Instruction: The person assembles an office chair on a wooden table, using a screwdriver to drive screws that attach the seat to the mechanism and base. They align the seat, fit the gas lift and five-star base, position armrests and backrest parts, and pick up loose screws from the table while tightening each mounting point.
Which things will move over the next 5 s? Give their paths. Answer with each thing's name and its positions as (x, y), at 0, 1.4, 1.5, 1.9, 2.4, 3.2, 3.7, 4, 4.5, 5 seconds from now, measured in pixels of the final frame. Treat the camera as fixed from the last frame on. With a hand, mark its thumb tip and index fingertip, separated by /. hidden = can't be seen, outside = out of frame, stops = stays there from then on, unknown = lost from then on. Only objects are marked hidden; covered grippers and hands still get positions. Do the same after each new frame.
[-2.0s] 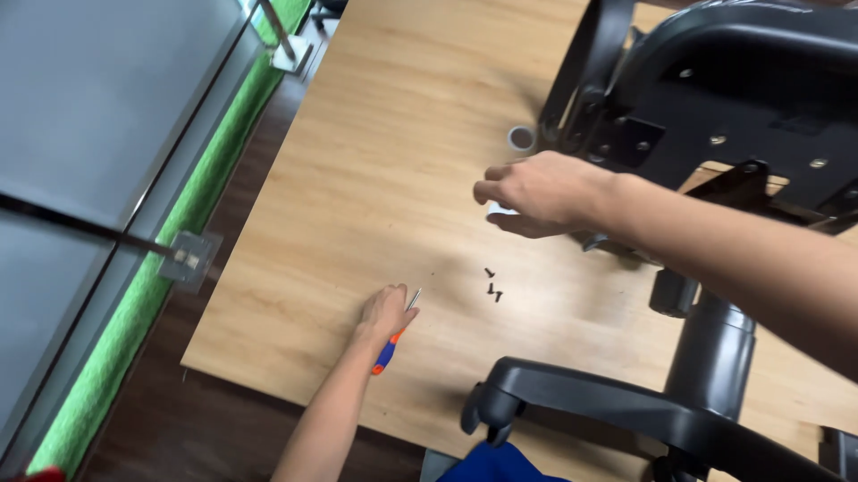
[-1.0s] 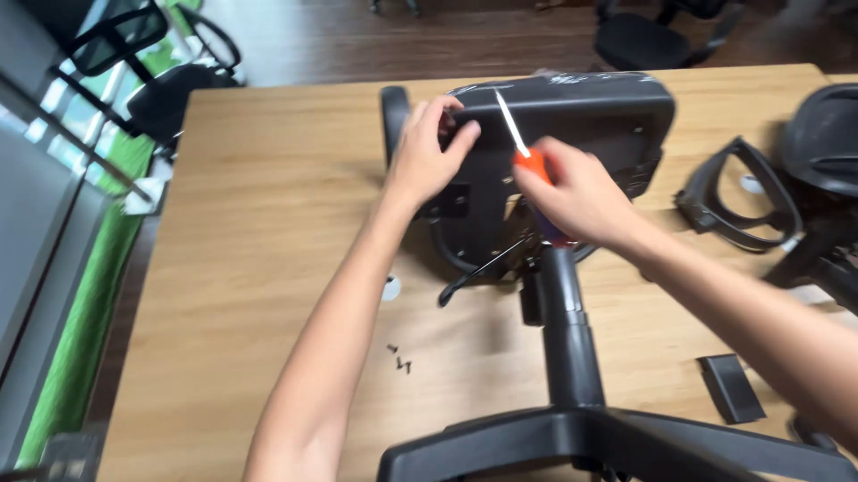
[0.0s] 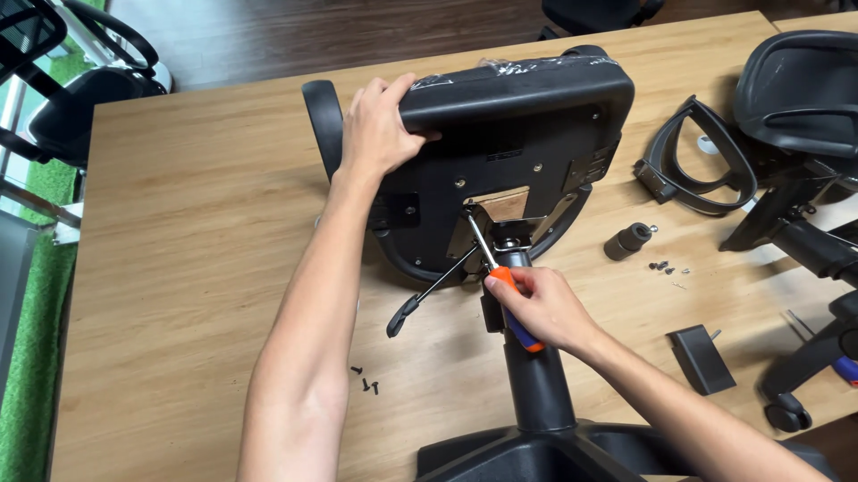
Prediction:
orange and blue screwdriver: (503, 280) (498, 280) (496, 278) (487, 285) (480, 295) (457, 303) (463, 298) stops
black chair seat with armrests and backrest: (493, 166) (502, 161) (508, 158) (543, 158) (510, 167) (433, 168) (434, 170) (434, 172) (420, 169) (419, 166)
left hand: (434, 139)/(410, 76) (438, 146)/(417, 89) (455, 144)/(433, 84) (502, 137)/(502, 58) (447, 151)/(438, 75) (410, 153)/(386, 82) (407, 158)/(383, 89) (405, 160)/(381, 93) (388, 152)/(361, 87) (358, 162)/(334, 93)
right hand: (488, 280)/(498, 301) (500, 268)/(481, 292) (498, 269)/(481, 293) (490, 275)/(474, 299) (481, 288)/(466, 312) (450, 301)/(447, 326) (456, 295)/(456, 328) (458, 291)/(457, 323) (459, 290)/(455, 319) (462, 291)/(455, 315)

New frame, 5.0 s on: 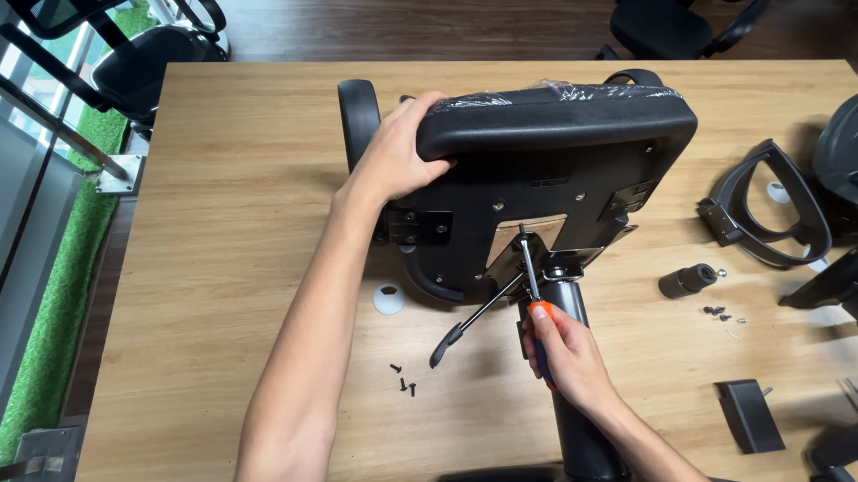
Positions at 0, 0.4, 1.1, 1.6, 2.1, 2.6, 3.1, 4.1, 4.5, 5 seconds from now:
orange and blue screwdriver: (539, 311) (536, 305) (537, 311) (537, 315) (527, 321) (516, 327) (505, 338) (505, 351) (506, 350) (499, 348)
black chair seat with armrests and backrest: (531, 181) (539, 178) (560, 174) (593, 194) (566, 198) (547, 194) (523, 218) (500, 214) (493, 205) (505, 201)
left hand: (452, 165)/(443, 93) (447, 125)/(446, 112) (493, 192)/(459, 129) (552, 177)/(540, 85) (492, 179)/(483, 86) (462, 192)/(434, 99) (419, 212)/(395, 133) (385, 223)/(369, 123) (452, 206)/(467, 119) (462, 216)/(460, 138)
right hand: (538, 308)/(524, 331) (537, 305)/(520, 325) (535, 312)/(521, 332) (533, 313)/(525, 338) (522, 319)/(515, 341) (509, 330)/(509, 356) (499, 341)/(506, 353) (497, 357)/(511, 369) (499, 355)/(511, 363) (490, 355)/(499, 359)

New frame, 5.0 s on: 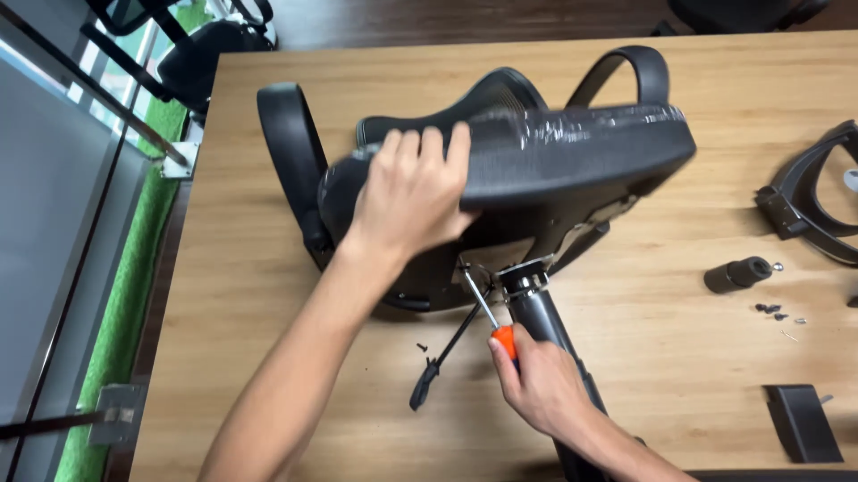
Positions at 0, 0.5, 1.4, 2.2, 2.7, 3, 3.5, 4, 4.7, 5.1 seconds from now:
orange and blue screwdriver: (503, 339) (522, 335) (518, 331) (503, 334) (502, 342) (503, 335) (496, 339) (479, 347) (503, 339) (498, 344)
black chair seat with armrests and backrest: (499, 194) (483, 189) (528, 187) (514, 203) (520, 205) (518, 198) (513, 193) (510, 198) (505, 203) (512, 203)
left hand: (458, 210)/(449, 134) (447, 196)/(398, 129) (491, 173)/(517, 100) (474, 196)/(491, 131) (472, 198)/(496, 140) (472, 209)/(493, 141) (470, 204)/(487, 135) (465, 205)/(484, 139) (464, 194)/(488, 137) (464, 203)/(491, 137)
right hand: (492, 345)/(504, 349) (515, 340)/(522, 344) (509, 331)/(516, 356) (493, 334)/(505, 362) (507, 320)/(486, 347) (496, 338)/(504, 351) (479, 338)/(483, 358) (489, 323)/(463, 353) (516, 325)/(489, 344) (506, 341)/(481, 358)

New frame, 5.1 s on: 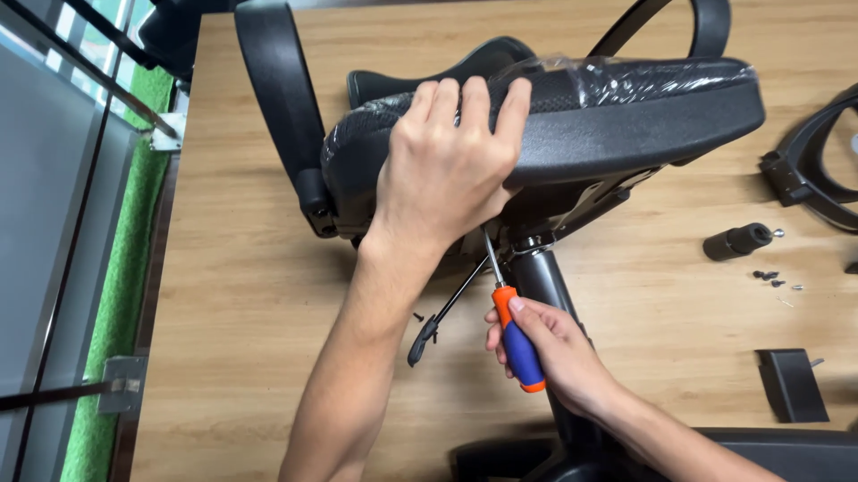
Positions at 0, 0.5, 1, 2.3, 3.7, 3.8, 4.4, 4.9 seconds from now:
left hand: (479, 154)/(513, 78) (483, 144)/(516, 75) (480, 148)/(514, 79) (484, 164)/(510, 87) (483, 175)/(507, 88) (479, 169)/(506, 87) (480, 172)/(505, 90) (483, 178)/(506, 88)
right hand: (515, 302)/(488, 320) (527, 295)/(501, 317) (510, 300)/(498, 310) (515, 287)/(490, 312) (514, 294)/(499, 313) (511, 293)/(488, 312) (502, 292)/(492, 318) (507, 278)/(500, 319)

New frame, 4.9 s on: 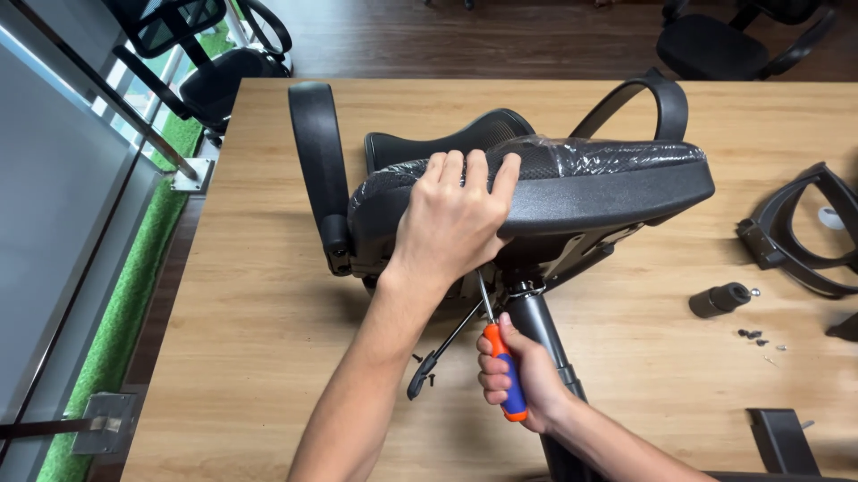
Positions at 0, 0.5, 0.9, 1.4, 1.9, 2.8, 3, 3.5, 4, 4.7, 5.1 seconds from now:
orange and blue screwdriver: (496, 340) (500, 335) (490, 343) (490, 336) (489, 337) (497, 345) (490, 337) (514, 340) (501, 343) (481, 337) (506, 343)
black chair seat with armrests and backrest: (521, 214) (519, 213) (517, 217) (517, 212) (517, 212) (527, 222) (527, 222) (527, 222) (527, 222) (534, 229) (533, 231)
left hand: (486, 221)/(508, 151) (486, 223)/(505, 151) (477, 221)/(500, 151) (480, 221)/(501, 148) (491, 229)/(504, 146) (515, 392)/(525, 416) (522, 390)/(520, 422) (500, 372)/(526, 388) (518, 377)/(525, 372) (492, 359)/(469, 357) (532, 361)/(528, 350)
right hand: (503, 312)/(496, 350) (482, 330)/(488, 343) (494, 316)/(479, 347) (474, 326)/(498, 345) (480, 306)/(492, 341) (478, 301)/(494, 334) (471, 332)/(471, 360) (503, 319)/(520, 357) (566, 265)/(596, 177) (572, 236)/(545, 151) (576, 235)/(547, 153)

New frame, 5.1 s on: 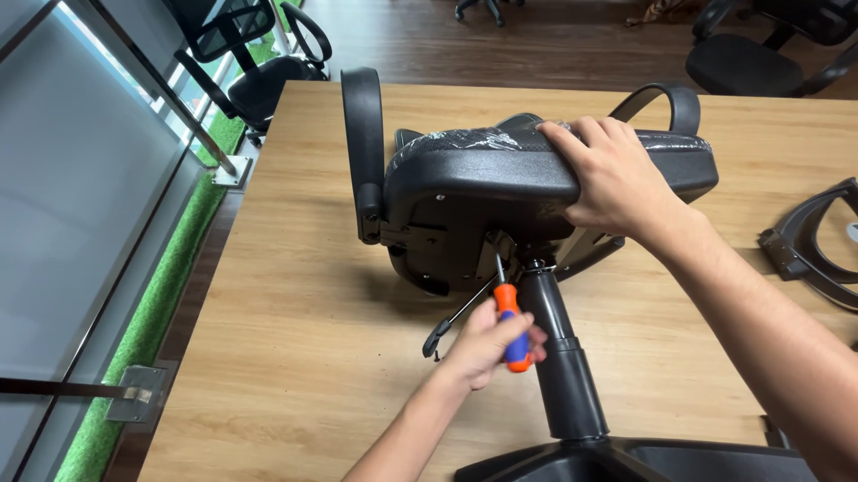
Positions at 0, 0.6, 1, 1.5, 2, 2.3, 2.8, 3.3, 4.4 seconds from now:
orange and blue screwdriver: (507, 300) (498, 301) (490, 300) (498, 298) (501, 298) (483, 301) (500, 301) stops
left hand: (529, 314)/(527, 309) (505, 299)/(510, 305) (488, 308)/(498, 304) (517, 299)/(507, 303) (510, 300)/(520, 302) (495, 308)/(491, 308) (517, 304)/(515, 313) (508, 302)/(516, 312) (508, 283)/(514, 300)

